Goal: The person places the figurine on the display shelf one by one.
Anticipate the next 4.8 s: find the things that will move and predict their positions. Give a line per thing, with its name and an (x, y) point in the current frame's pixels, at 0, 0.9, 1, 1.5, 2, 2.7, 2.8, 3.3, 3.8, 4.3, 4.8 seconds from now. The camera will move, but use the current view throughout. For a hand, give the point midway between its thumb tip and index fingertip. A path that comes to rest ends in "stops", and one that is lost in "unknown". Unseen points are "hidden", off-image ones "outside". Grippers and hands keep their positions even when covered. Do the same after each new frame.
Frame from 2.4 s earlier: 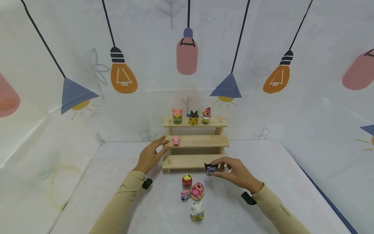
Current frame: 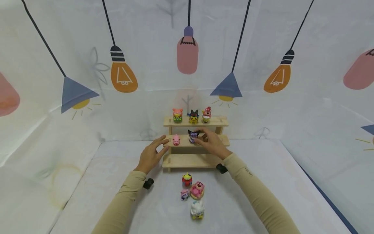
yellow figurine with white hood: (197, 210) (197, 210) (197, 210) (197, 210) (197, 210) (197, 209) (197, 209) (197, 211) (204, 202) (216, 179) (214, 164)
right hand: (195, 137) (207, 148) (207, 153) (201, 194) (203, 211) (200, 214) (200, 214) (201, 216) (210, 206) (221, 183) (219, 166)

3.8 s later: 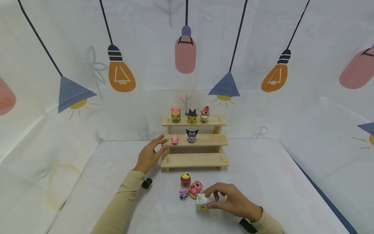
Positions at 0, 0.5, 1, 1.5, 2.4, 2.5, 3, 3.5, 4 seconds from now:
yellow figurine with white hood: (203, 201) (214, 178) (213, 163) (211, 148) (208, 136) stops
left hand: (167, 144) (167, 144) (167, 144) (167, 145) (167, 145) (167, 145) (167, 145) (167, 144) (162, 152)
right hand: (209, 205) (220, 182) (217, 165) (215, 150) (213, 136) (213, 136) (213, 134) (213, 134) (219, 140)

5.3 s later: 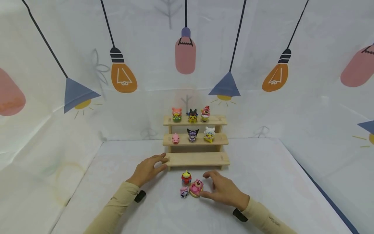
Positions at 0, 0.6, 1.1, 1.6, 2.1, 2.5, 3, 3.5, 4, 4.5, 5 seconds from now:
pink bear figurine on tan base: (196, 188) (196, 188) (196, 191) (199, 191) (203, 182) (202, 171) (191, 159) (181, 158) stops
right hand: (202, 189) (197, 191) (195, 195) (198, 194) (204, 184) (202, 173) (191, 161) (180, 159) (177, 159) (177, 158) (186, 161)

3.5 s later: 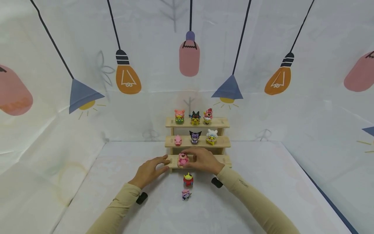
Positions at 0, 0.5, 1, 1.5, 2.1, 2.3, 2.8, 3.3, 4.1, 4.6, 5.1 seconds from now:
red and green alien figurine: (188, 180) (188, 180) (188, 180) (188, 180) (188, 180) (188, 180) (188, 179) (189, 180) (197, 177) (200, 168) (199, 158)
right hand: (182, 161) (179, 160) (180, 160) (188, 162) (191, 181) (189, 183) (189, 183) (190, 183) (199, 181) (202, 171) (201, 160)

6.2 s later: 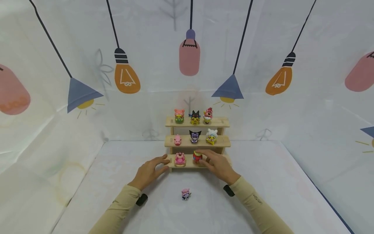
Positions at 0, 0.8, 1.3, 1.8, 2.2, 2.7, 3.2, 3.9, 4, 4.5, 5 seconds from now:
small pink and purple figurine: (186, 194) (186, 194) (186, 194) (186, 194) (186, 194) (186, 193) (191, 192) (203, 181) (206, 179) (213, 168) (215, 160)
right hand: (198, 158) (199, 159) (199, 167) (194, 185) (186, 196) (185, 197) (190, 196) (203, 185) (206, 183) (213, 171) (216, 162)

